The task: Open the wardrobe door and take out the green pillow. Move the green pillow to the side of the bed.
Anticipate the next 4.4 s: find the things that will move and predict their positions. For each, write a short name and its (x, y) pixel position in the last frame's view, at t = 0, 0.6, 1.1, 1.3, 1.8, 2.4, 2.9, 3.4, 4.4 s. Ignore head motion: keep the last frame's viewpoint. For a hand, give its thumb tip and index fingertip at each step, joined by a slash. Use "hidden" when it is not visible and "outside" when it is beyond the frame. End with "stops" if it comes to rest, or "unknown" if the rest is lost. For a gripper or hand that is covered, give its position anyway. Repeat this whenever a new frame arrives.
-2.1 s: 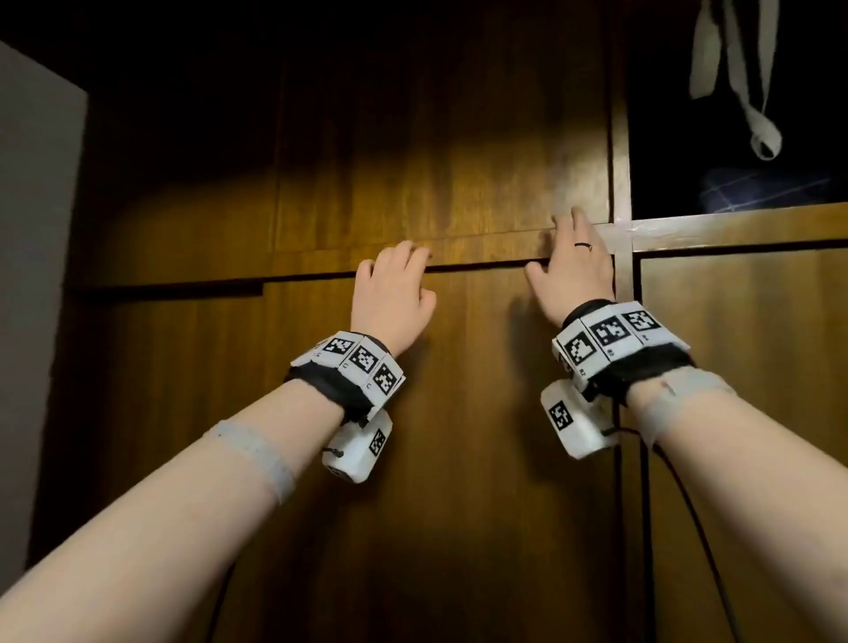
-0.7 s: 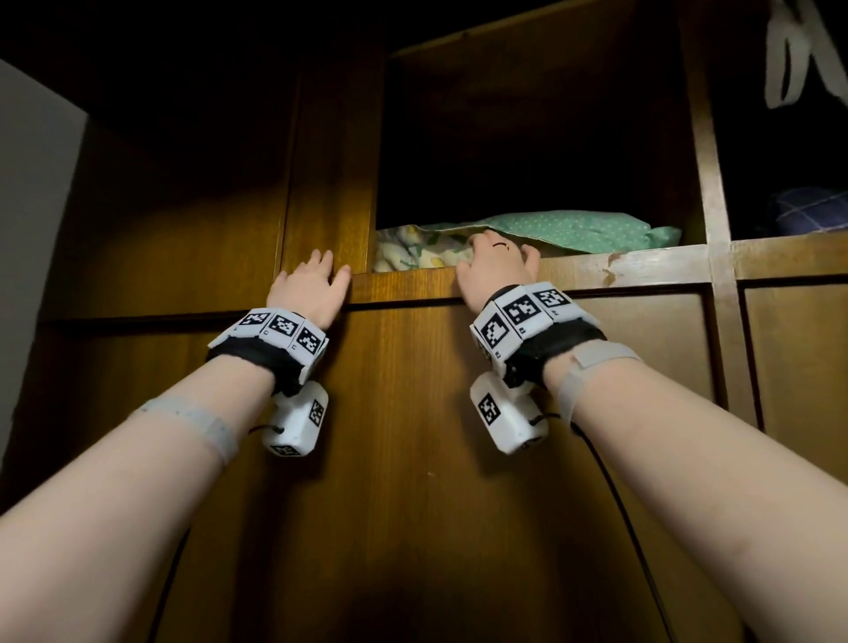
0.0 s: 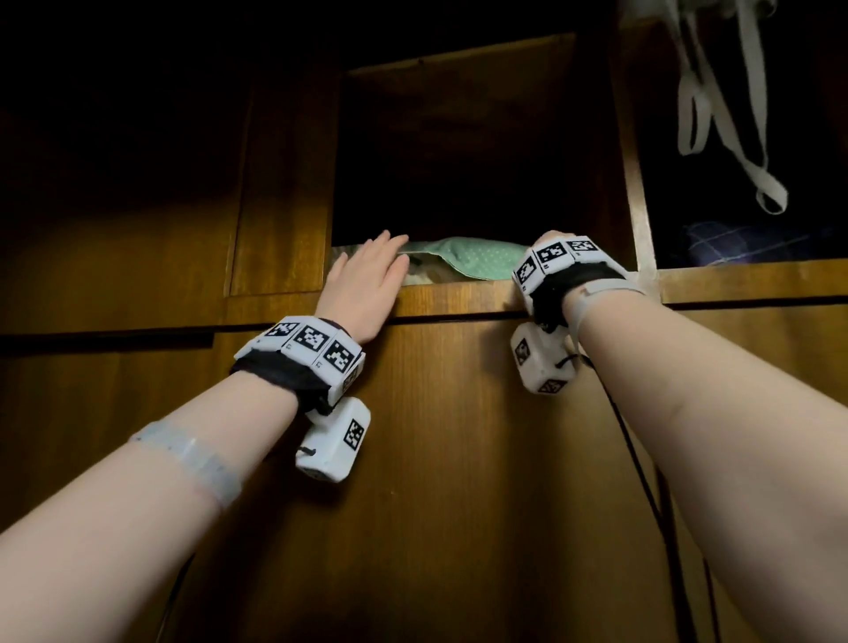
wooden sliding wardrobe door: (285, 183) (285, 183) (285, 183) (285, 183) (285, 183) (285, 183) (285, 183) (285, 183) (256, 184)
green pillow with yellow floral side: (556, 241) (544, 213) (568, 336) (526, 367) (474, 375) (506, 421) (518, 579) outside (124, 609)
left hand: (402, 252)/(405, 229) (379, 248)/(389, 253) (370, 390)/(382, 359) (301, 487)/(351, 413) (411, 346)/(363, 319) (444, 428)/(397, 417) (425, 481)/(362, 442) (177, 410)/(125, 395) (175, 399)/(175, 352)

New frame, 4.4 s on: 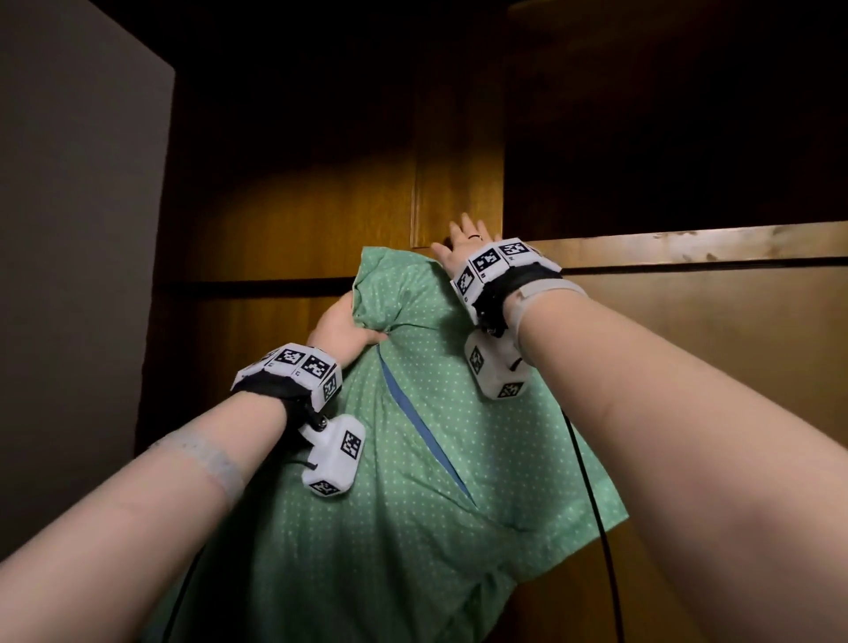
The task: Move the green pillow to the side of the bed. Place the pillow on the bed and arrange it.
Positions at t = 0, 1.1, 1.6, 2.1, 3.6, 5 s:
wooden sliding wardrobe door: (460, 139) (613, 93) (667, 75) (779, 108) hidden hidden
green pillow with yellow floral side: (391, 497) (547, 548) (649, 583) outside hidden hidden
left hand: (387, 339)/(377, 299) (549, 340)/(527, 290) (624, 354)/(590, 302) (671, 501)/(617, 425) unknown
right hand: (435, 250)/(456, 224) (673, 294)/(642, 232) (754, 246)/(771, 215) (693, 487)/(666, 350) unknown

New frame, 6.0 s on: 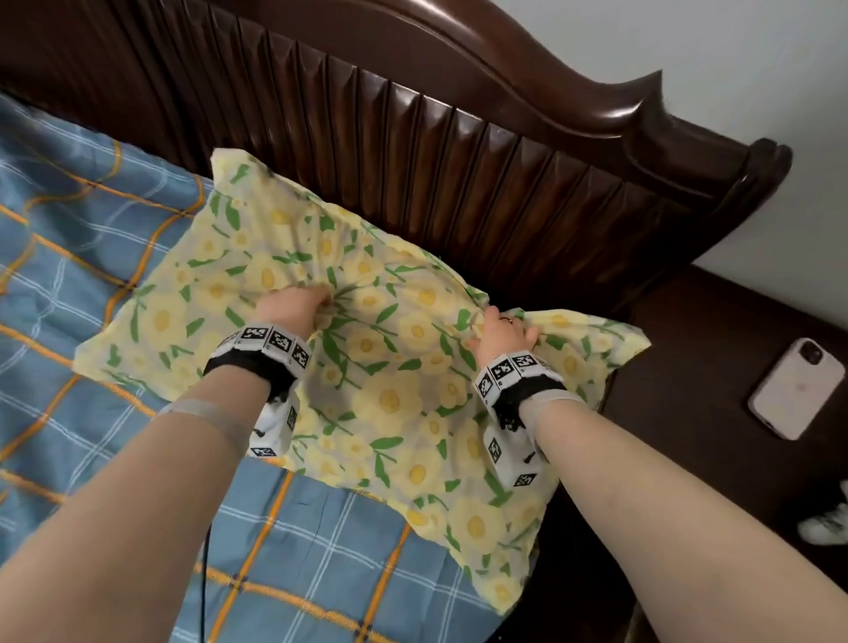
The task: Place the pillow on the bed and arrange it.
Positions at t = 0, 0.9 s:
green pillow with yellow floral side: (364, 358) (367, 326)
left hand: (312, 313)/(327, 300) (322, 355)/(342, 302)
right hand: (473, 335)/(489, 310) (432, 376)/(453, 322)

